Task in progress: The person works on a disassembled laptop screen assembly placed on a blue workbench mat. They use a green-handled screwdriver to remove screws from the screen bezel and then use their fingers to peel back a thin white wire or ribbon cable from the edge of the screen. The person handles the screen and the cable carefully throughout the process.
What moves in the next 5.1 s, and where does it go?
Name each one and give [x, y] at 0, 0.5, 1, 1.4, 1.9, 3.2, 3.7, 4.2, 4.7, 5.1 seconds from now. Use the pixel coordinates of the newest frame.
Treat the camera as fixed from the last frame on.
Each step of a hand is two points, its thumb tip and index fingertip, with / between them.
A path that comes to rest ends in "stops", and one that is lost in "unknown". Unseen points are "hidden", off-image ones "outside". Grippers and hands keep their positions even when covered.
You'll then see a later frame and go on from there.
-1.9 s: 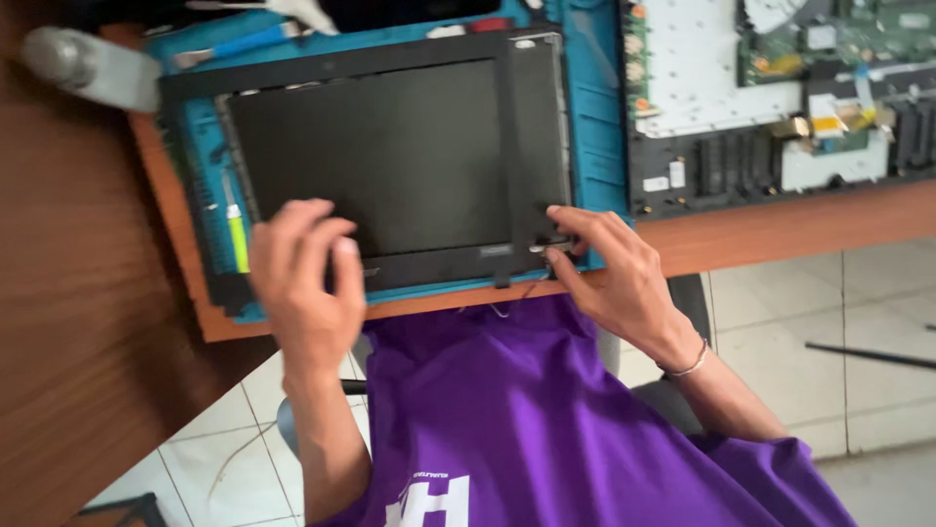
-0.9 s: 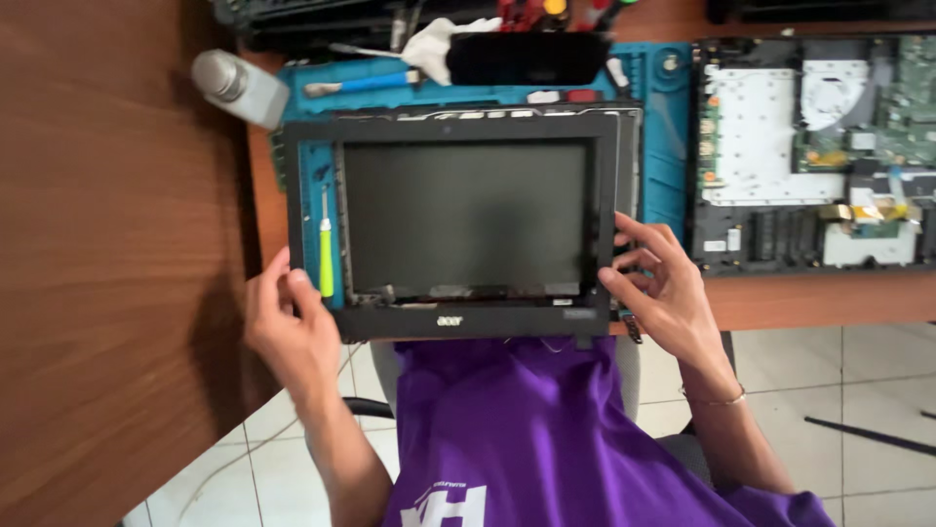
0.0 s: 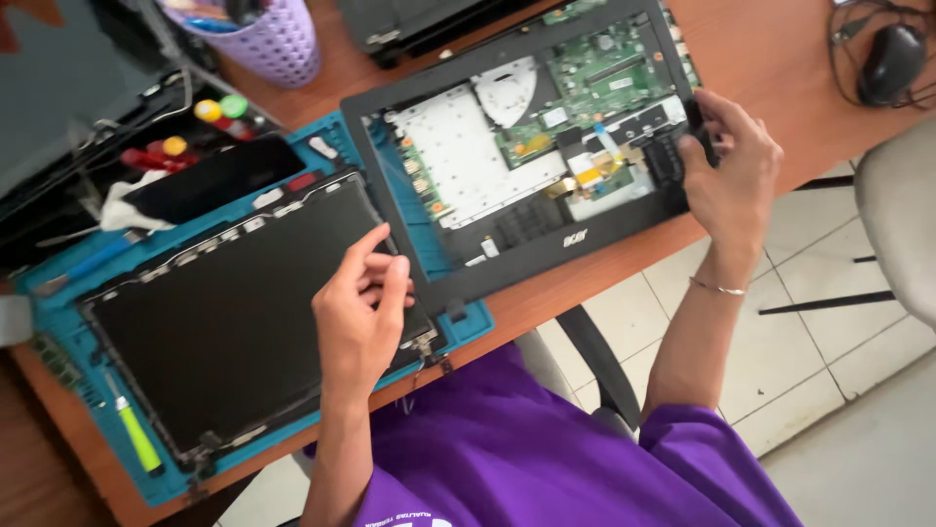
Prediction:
black Acer screen bezel: [529, 154] [572, 137] [563, 135] stops
green-handled screwdriver: [132, 425] [132, 425] [132, 425] [132, 425] [132, 425] [110, 450] [109, 458] [103, 461] [101, 463] [89, 487]
left hand: [401, 260]/[389, 227] [434, 249]/[418, 205] [149, 394]/[131, 381] [131, 412]/[100, 401] [100, 420]/[94, 405] [98, 479]/[93, 479] [91, 482]/[81, 479] [72, 497]/[67, 481] [72, 496]/[73, 482] [54, 522]/[62, 505]
right hand: [688, 140]/[703, 93] [723, 125]/[728, 87] [418, 249]/[410, 213] [343, 290]/[340, 217] [343, 275]/[345, 211] [261, 349]/[220, 313] [135, 438]/[81, 426] [136, 427]/[87, 410] [120, 440]/[78, 427] [128, 434]/[83, 420]

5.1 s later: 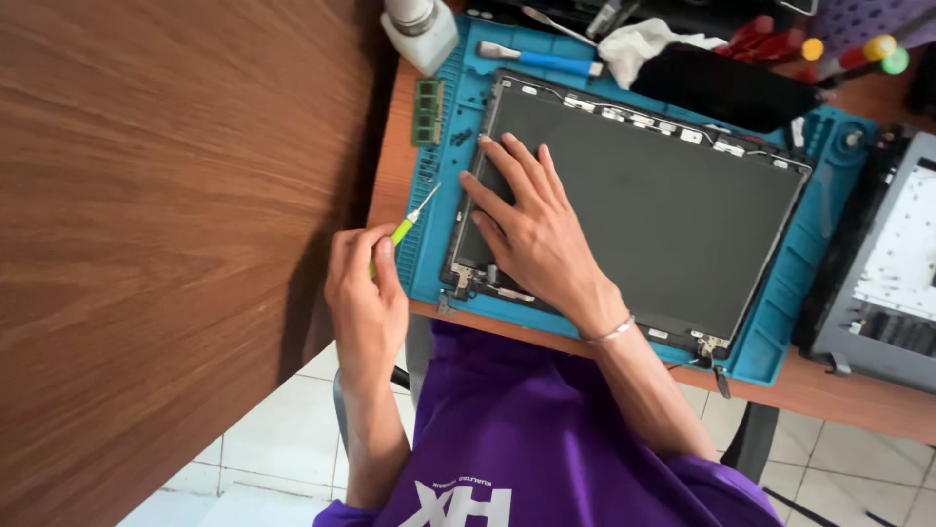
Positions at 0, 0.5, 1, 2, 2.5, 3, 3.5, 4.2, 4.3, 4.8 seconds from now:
green-handled screwdriver: [404, 228] [576, 281] [735, 341] hidden hidden hidden hidden hidden hidden hidden
left hand: [385, 239]/[393, 228] [566, 288]/[566, 274] [730, 347]/[720, 339] [738, 366]/[740, 359] [746, 376]/[749, 366] [719, 385]/[720, 383] [727, 376]/[728, 379] [740, 377]/[743, 374] [719, 374]/[724, 375] [748, 386]/[742, 380]
right hand: [478, 218]/[463, 177] [723, 310]/[706, 272] [744, 366]/[746, 338] [716, 386]/[726, 373] [719, 390]/[737, 370] [727, 396]/[742, 376] [726, 385]/[739, 377] [734, 385]/[747, 376] [735, 381]/[748, 376] [735, 393]/[748, 375]

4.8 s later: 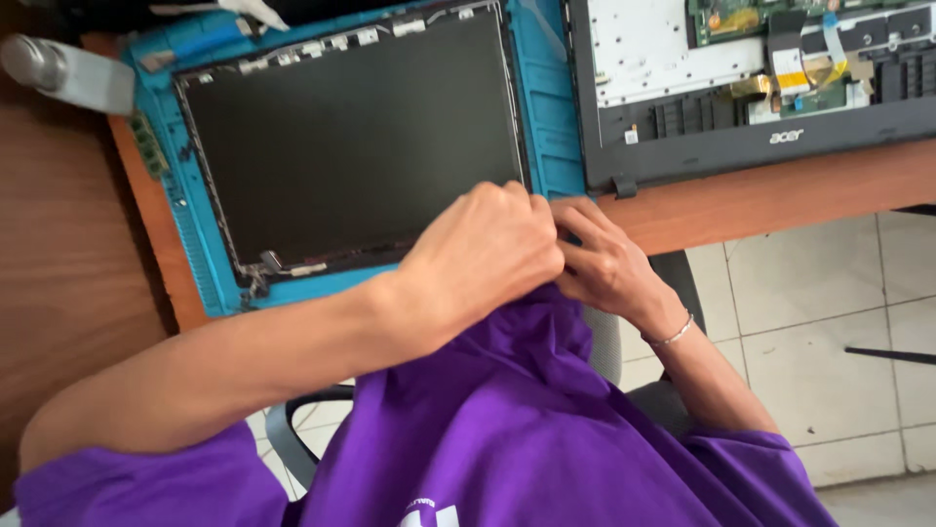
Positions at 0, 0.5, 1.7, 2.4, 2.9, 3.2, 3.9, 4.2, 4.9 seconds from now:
left hand: [510, 257]/[497, 254] [513, 233]/[513, 217] [505, 244]/[504, 232] [508, 242]/[502, 228] [510, 244]/[502, 232] [501, 249]/[496, 246] [488, 241]/[482, 231] [494, 242]/[493, 231] [484, 225]/[477, 212]

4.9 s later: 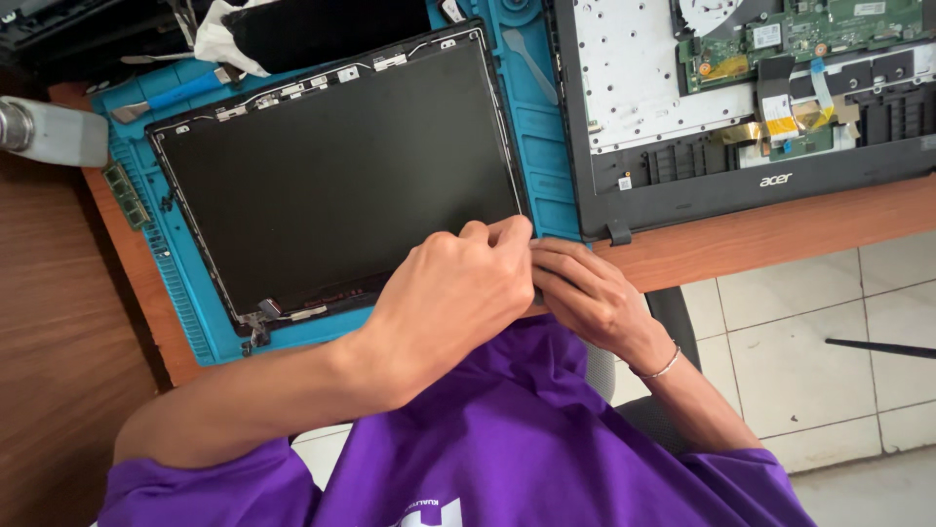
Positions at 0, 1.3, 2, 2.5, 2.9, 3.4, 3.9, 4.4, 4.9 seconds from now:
green-handled screwdriver: hidden hidden hidden hidden hidden hidden [388, 265] [228, 320] [159, 318]
left hand: [481, 265]/[474, 252] [456, 253]/[447, 259] [472, 263]/[460, 268] [484, 264]/[472, 260] [487, 260]/[482, 252] [452, 263]/[453, 261] [387, 272]/[369, 263] [230, 325]/[211, 321] [161, 324]/[148, 322]
right hand: [547, 290]/[532, 266] [524, 282]/[524, 264] [546, 287]/[524, 264] [543, 285]/[534, 267] [544, 291]/[531, 270] [523, 284]/[522, 264] [504, 320]/[507, 272] [315, 298]/[298, 260] [221, 303]/[199, 273]

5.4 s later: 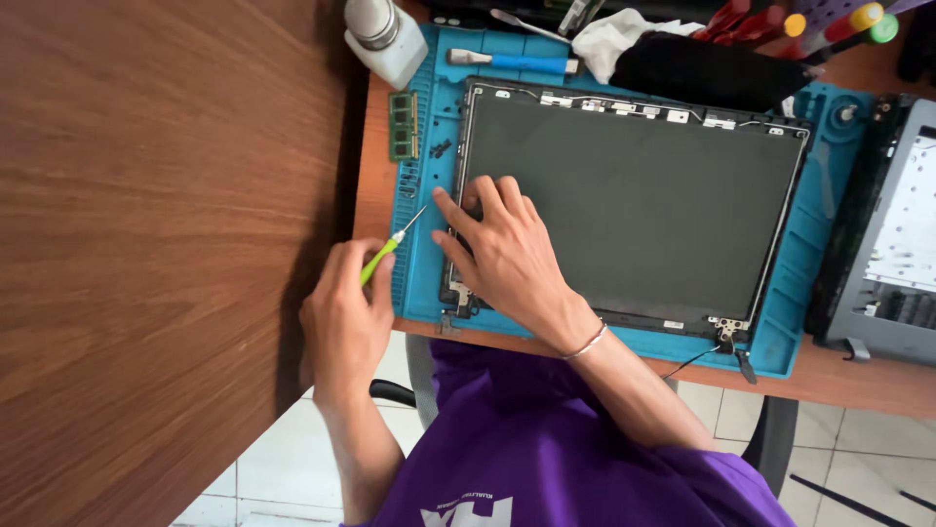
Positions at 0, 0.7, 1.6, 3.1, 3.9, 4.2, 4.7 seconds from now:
green-handled screwdriver: [389, 246] [587, 219] [820, 90] hidden hidden hidden hidden
left hand: [390, 255]/[376, 251] [578, 231]/[574, 217] [812, 99]/[824, 98] [820, 108]/[816, 110] [850, 102]/[837, 109] [837, 124]/[827, 128] [816, 113]/[810, 116]
right hand: [438, 237]/[439, 190] [756, 247]/[786, 215] [769, 291]/[783, 231] [766, 301]/[781, 229] stops

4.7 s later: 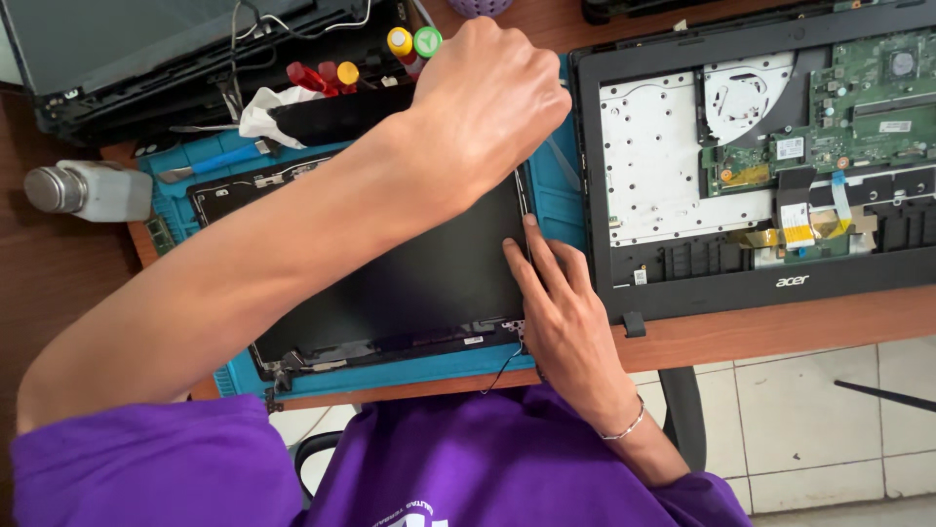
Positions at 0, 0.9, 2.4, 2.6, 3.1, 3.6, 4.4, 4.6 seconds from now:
green-handled screwdriver: hidden hidden hidden hidden hidden hidden [284, 275] [222, 332]
left hand: [497, 118]/[492, 124] [493, 118]/[492, 123] [490, 128]/[494, 123] [489, 128]/[493, 123] [491, 117]/[491, 116] [477, 109]/[476, 113] [292, 279]/[285, 260] [232, 336]/[223, 309]
right hand: [542, 302]/[512, 238] [542, 300]/[512, 240] [543, 298]/[514, 242] [543, 297]/[515, 243] [543, 300]/[514, 243] [542, 298]/[513, 242] [533, 282]/[516, 238] [525, 282]/[512, 239]

